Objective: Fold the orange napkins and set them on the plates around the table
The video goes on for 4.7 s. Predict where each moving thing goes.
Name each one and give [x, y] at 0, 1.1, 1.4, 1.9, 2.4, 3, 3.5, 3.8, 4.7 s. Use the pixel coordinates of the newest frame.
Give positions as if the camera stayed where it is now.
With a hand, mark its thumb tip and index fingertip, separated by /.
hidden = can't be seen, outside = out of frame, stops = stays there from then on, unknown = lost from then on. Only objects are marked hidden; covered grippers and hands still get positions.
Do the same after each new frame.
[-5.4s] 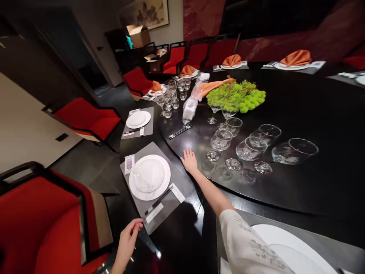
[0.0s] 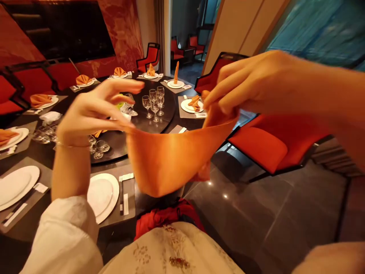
orange cloth napkin: [171, 158] [158, 97] [134, 104] [128, 130] [142, 169] [141, 167] [140, 166] [144, 174] [144, 173]
left hand: [122, 129]/[129, 124] [105, 78]/[110, 77] [90, 85]/[86, 81] [114, 151]/[117, 148] [144, 214]/[146, 211] [138, 202]/[136, 200] [138, 200]/[135, 199] [138, 206]/[137, 209] [137, 200]/[132, 197]
right hand: [228, 111]/[231, 124] [189, 58]/[179, 53] [138, 68]/[139, 62] [155, 131]/[154, 132] [171, 191]/[170, 193] [166, 180]/[166, 179] [164, 179]/[165, 180] [167, 185]/[170, 188] [166, 180]/[166, 177]

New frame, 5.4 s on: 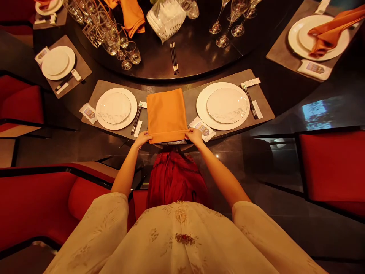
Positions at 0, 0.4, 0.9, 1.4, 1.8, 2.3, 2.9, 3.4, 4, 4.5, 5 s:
orange cloth napkin: [167, 116] [166, 117] [166, 122] [166, 122] [166, 123] [166, 124] [166, 127] [167, 130] [156, 127] [163, 127] [168, 128]
left hand: [153, 138]/[151, 135] [146, 130]/[147, 133] [152, 143]/[156, 137] [148, 136]/[147, 133] [153, 133]/[149, 131] [151, 136]/[147, 133] [147, 126]/[146, 128] [167, 143]/[170, 133] [157, 141]/[157, 137] [158, 133]/[159, 134] [161, 132]/[162, 130]
right hand: [186, 134]/[186, 134] [187, 131]/[188, 137] [180, 144]/[178, 138] [185, 136]/[186, 135] [182, 134]/[185, 129] [184, 134]/[184, 133] [186, 130]/[189, 134] [184, 135]/[186, 136] [150, 128]/[152, 128] [165, 133]/[165, 130] [174, 131]/[173, 122]

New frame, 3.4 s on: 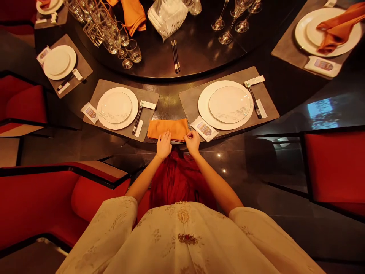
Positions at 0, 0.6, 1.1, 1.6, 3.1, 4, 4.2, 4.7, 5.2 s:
orange cloth napkin: [168, 129] [157, 126] [164, 127] [169, 128] [168, 126] [217, 83] [243, 88] [242, 95] [240, 105]
left hand: [168, 143]/[171, 133] [158, 141]/[158, 137] [159, 133]/[160, 133] [162, 132]/[163, 129] [160, 140]/[165, 134] [210, 90]/[217, 89] [223, 99]/[225, 93] [239, 95]/[238, 98] [238, 96]/[242, 97]
right hand: [185, 135]/[187, 136] [151, 128]/[153, 128] [166, 133]/[166, 129] [175, 130]/[174, 122] [170, 125]/[171, 120] [214, 95]/[224, 90] [239, 98]/[251, 91] [241, 95]/[252, 89] [240, 118]/[241, 119]

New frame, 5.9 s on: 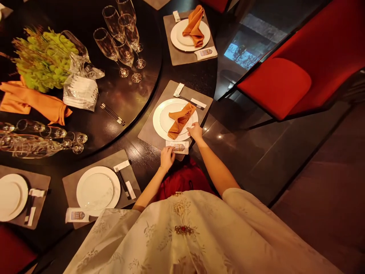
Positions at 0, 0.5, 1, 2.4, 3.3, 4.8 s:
orange cloth napkin: hidden hidden [1, 127] outside [36, 233] outside
left hand: [172, 152]/[174, 147] [167, 153]/[165, 146] [124, 181]/[122, 176] [65, 208]/[73, 204] outside unknown
right hand: [189, 128]/[192, 126] [180, 159]/[181, 153] [156, 166]/[155, 161] unknown

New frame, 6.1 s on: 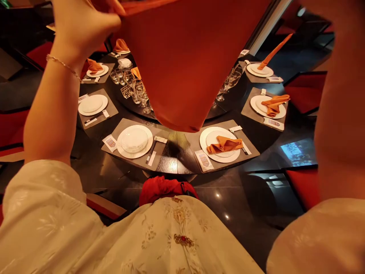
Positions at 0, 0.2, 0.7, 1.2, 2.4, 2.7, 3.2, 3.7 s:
orange cloth napkin: [175, 85] [178, 79] [181, 77] [184, 75] [177, 139] [177, 139] [176, 140] [176, 146]

